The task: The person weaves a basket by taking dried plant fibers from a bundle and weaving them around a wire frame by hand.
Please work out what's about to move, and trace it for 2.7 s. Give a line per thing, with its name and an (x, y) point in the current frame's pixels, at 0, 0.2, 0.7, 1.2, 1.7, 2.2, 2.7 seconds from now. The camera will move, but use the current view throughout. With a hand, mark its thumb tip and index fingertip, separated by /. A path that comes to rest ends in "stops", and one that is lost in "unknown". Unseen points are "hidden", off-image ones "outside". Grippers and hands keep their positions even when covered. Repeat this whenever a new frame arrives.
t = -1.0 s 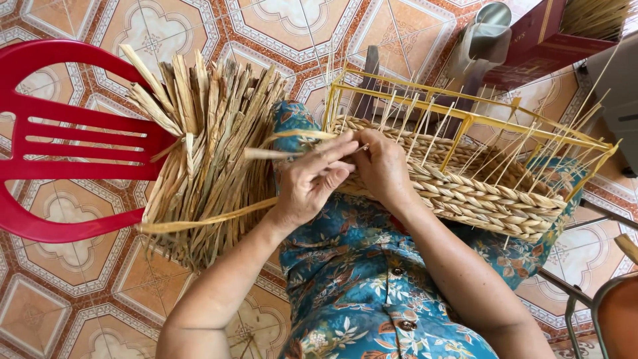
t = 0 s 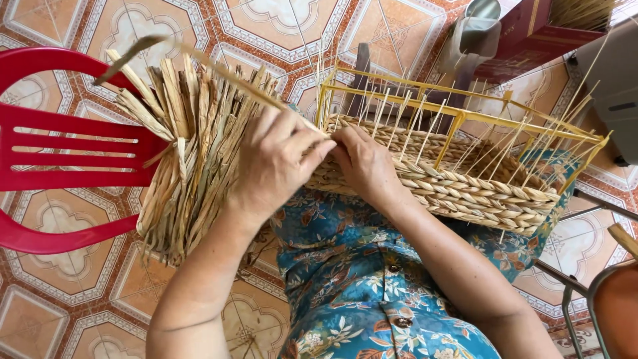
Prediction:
long dried fiber strand: (239, 83) (295, 71) (307, 73) (251, 97) (229, 155) (218, 150) (232, 156)
long dried fiber strand: hidden hidden (307, 186) (314, 181) (308, 164) (301, 146) (294, 127)
left hand: (330, 151)/(319, 138) (325, 140)/(324, 139) (334, 137)/(336, 140) (324, 149)/(324, 121) (317, 168)/(296, 154) (315, 156)/(301, 145) (315, 158)/(308, 149)
right hand: (332, 149)/(337, 140) (343, 144)/(346, 134) (357, 143)/(353, 136) (340, 142)/(335, 135) (342, 138)/(348, 131) (322, 152)/(323, 143) (329, 153)/(326, 142)

